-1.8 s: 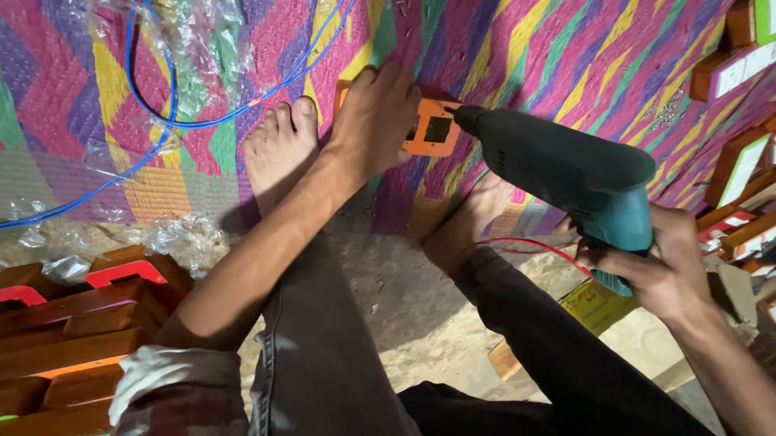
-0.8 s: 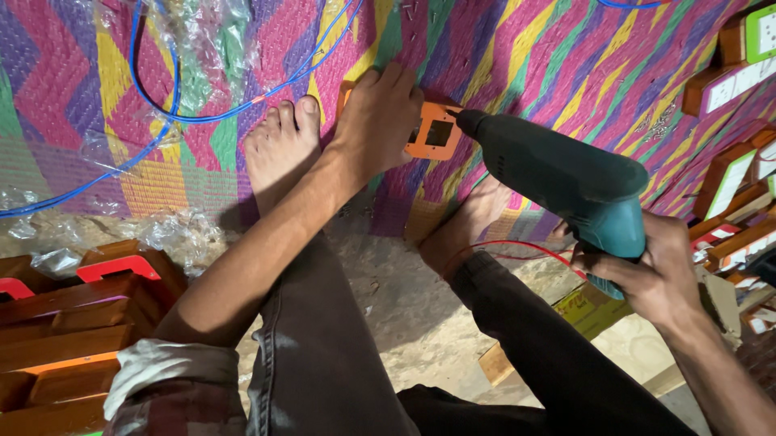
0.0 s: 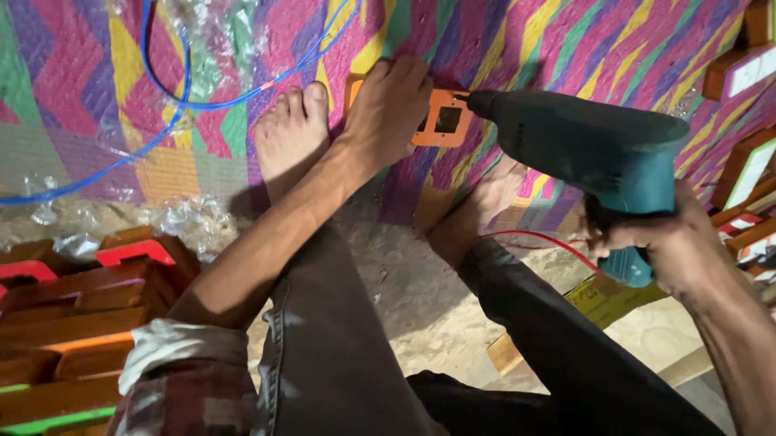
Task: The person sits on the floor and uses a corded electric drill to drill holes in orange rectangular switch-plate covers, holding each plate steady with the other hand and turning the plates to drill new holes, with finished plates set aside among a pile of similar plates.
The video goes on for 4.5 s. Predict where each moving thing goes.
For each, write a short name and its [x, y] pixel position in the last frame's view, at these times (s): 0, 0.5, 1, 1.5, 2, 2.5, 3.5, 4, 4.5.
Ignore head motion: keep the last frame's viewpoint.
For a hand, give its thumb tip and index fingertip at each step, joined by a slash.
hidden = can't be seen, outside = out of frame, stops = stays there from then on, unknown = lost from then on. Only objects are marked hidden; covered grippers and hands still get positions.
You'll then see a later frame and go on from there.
teal corded electric drill: [597, 148] [611, 138] [613, 117] [594, 157] [584, 156] [580, 155] [588, 149] [582, 153] [581, 154]
orange three-hole switch plate: [410, 113] [410, 113] [409, 118] [403, 89] [408, 88] stops
wooden switch box: [410, 104] [410, 104] [410, 106] [397, 80] [401, 79] stops
left hand: [406, 138]/[419, 83] [406, 127]/[419, 88] [395, 148]/[404, 86] [408, 116]/[380, 62] [409, 115]/[385, 61] [411, 114]/[389, 60] stops
right hand: [608, 243]/[594, 212] [634, 223]/[609, 180] [625, 191]/[607, 174] [606, 246]/[586, 214] [602, 240]/[578, 205] [600, 236]/[580, 203] [611, 241]/[586, 203] stops

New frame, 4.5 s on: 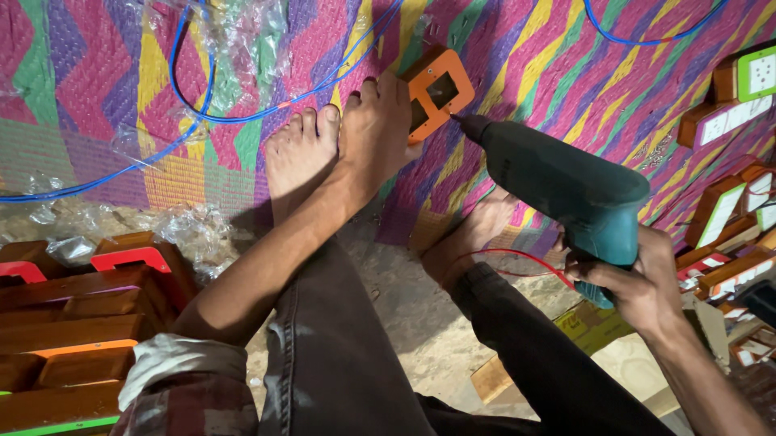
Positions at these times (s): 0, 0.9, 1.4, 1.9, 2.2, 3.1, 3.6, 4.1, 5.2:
teal corded electric drill: [570, 188] [569, 170] [620, 157] [590, 166] [581, 169] [561, 203] [564, 202] [567, 201] [558, 203]
orange three-hole switch plate: [413, 116] [420, 112] [417, 116] [413, 118] [400, 118] [409, 142] [410, 140] stops
wooden switch box: [407, 108] [413, 105] [411, 108] [409, 114] [400, 116] [405, 134] stops
left hand: [412, 139]/[396, 87] [416, 136]/[399, 90] [427, 137]/[395, 85] [411, 129]/[452, 100] [405, 126]/[410, 119] [422, 157]/[399, 113] [426, 157]/[397, 114] [425, 154]/[398, 113] [412, 159]/[401, 111]
right hand: [595, 270]/[574, 239] [586, 259]/[580, 250] [631, 237]/[611, 209] [602, 235]/[584, 218] [585, 239]/[575, 219] [591, 288]/[576, 257] [587, 289]/[574, 252] [585, 284]/[576, 253] [557, 278]/[555, 263]

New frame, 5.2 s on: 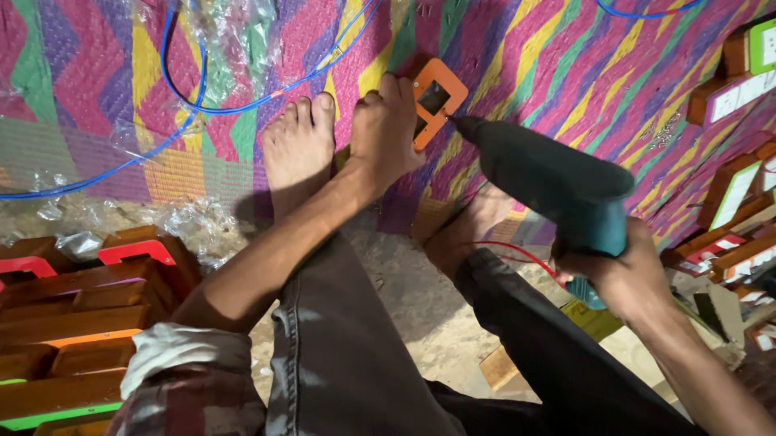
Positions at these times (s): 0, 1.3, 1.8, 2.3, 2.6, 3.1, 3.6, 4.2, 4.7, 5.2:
teal corded electric drill: [561, 187] [571, 165] [580, 160] [578, 167] [566, 183] [554, 213] [553, 208] [546, 203] [600, 204] [657, 177]
orange three-hole switch plate: [412, 124] [409, 114] [408, 124] [402, 134] [393, 139] [400, 115] [404, 114] [406, 113] [408, 113] [403, 121]
wooden switch box: [407, 119] [407, 102] [408, 116] [403, 125] [392, 127] [398, 107] [402, 106] [404, 105] [406, 103] [399, 120]
left hand: [413, 147]/[399, 99] [407, 128]/[403, 127] [406, 143]/[404, 142] [393, 159]/[391, 162] [388, 156]/[389, 160] [394, 140]/[400, 133] [404, 140]/[408, 139] [413, 141]/[412, 140] [407, 141]/[412, 133] [393, 131]/[392, 132]
right hand: [562, 263]/[559, 247] [579, 240]/[582, 215] [592, 234]/[586, 221] [592, 243]/[580, 225] [584, 263]/[576, 239] [582, 294]/[580, 265] [572, 285]/[564, 249] [566, 283]/[574, 267] [622, 296]/[602, 255] [654, 274]/[645, 243]

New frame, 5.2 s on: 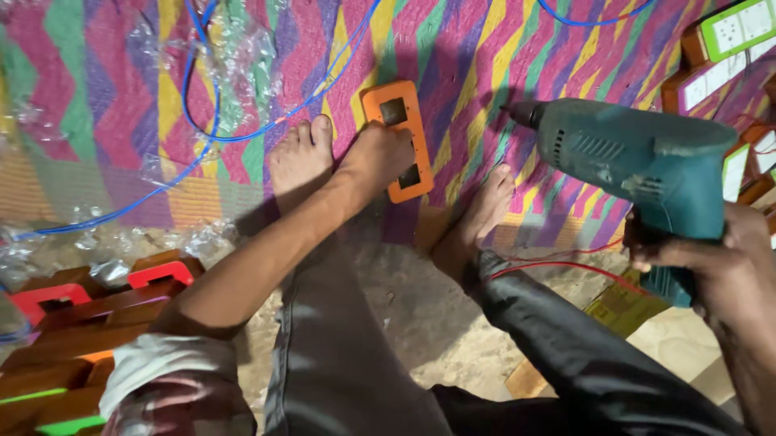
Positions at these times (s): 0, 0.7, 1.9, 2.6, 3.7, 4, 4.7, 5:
teal corded electric drill: [640, 160] [498, 138] [537, 183] [542, 226] [519, 239] [519, 243] [512, 243] [513, 242]
orange three-hole switch plate: [399, 142] [380, 128] [385, 140] [385, 175] [375, 184] stops
wooden switch box: [395, 140] [374, 129] [383, 140] [387, 166] [373, 173] stops
left hand: [391, 152]/[390, 152] [377, 148]/[379, 141] [376, 150]/[355, 132] [410, 177]/[413, 165] [398, 172]/[397, 166] stops
right hand: [655, 252]/[642, 224] [496, 180]/[498, 185] [523, 243]/[519, 215] [539, 303]/[527, 255] [518, 318]/[505, 280] [521, 322]/[507, 279] [509, 319]/[496, 286] [512, 319]/[499, 282]

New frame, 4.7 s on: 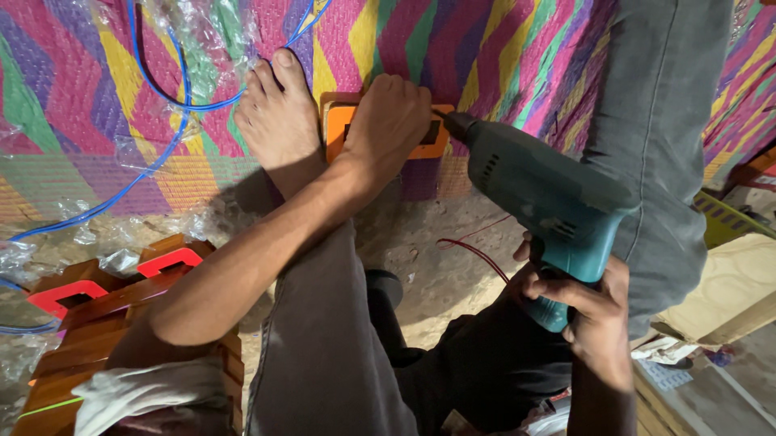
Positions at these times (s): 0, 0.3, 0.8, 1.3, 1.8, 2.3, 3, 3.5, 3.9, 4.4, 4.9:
teal corded electric drill: [552, 200] [553, 198] [552, 200] [553, 196] [532, 188] [567, 193] [586, 219] [570, 209] [580, 191] [566, 195] [568, 195]
orange three-hole switch plate: [389, 132] [390, 132] [392, 131] [392, 130] [387, 131] [392, 134] [422, 93] [420, 94] [422, 106] stops
wooden switch box: [384, 121] [384, 121] [384, 121] [384, 121] [384, 121] [387, 122] [411, 77] [409, 77] [412, 92] stops
left hand: [410, 114]/[409, 108] [409, 115]/[408, 109] [415, 113]/[412, 110] [413, 113]/[410, 111] [412, 113]/[411, 109] [411, 123]/[409, 117] [431, 91]/[414, 75] [435, 100]/[418, 95] [442, 110]/[414, 105] [434, 117]/[417, 114] [435, 117]/[418, 113]
right hand: [546, 286]/[532, 247] [549, 285]/[535, 242] [550, 287]/[534, 245] [550, 286]/[535, 246] [544, 280]/[540, 259] [580, 288]/[555, 239] [580, 307]/[567, 256] [564, 297]/[548, 247] [567, 279]/[554, 225] [556, 278]/[544, 230] [557, 281]/[545, 232]

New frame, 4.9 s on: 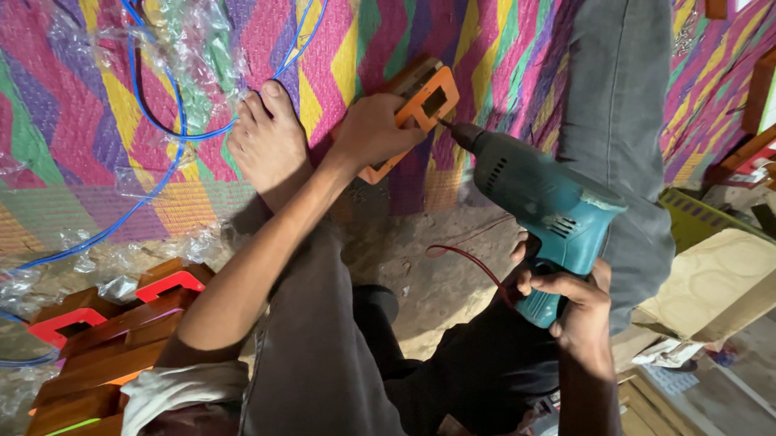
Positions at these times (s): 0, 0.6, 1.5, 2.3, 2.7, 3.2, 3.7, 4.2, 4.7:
teal corded electric drill: [548, 200] [549, 200] [556, 186] [559, 201] [522, 196] [521, 191] [524, 191] [528, 188] [533, 187]
orange three-hole switch plate: [410, 125] [413, 124] [415, 126] [402, 113] [378, 58] [366, 20] [399, 20] [393, 14] [336, 42]
left hand: [418, 134]/[403, 132] [426, 135]/[406, 135] [428, 151]/[415, 129] [395, 129]/[400, 115] [360, 89]/[372, 49] [379, 5]/outside [393, 11]/outside outside [322, 19]/outside
right hand: [545, 282]/[530, 236] [547, 281]/[531, 235] [565, 263]/[544, 224] [548, 266]/[536, 229] [524, 261]/[509, 246] [522, 256]/[510, 238] [524, 255]/[512, 240] [530, 255]/[517, 237] [535, 252]/[521, 232]

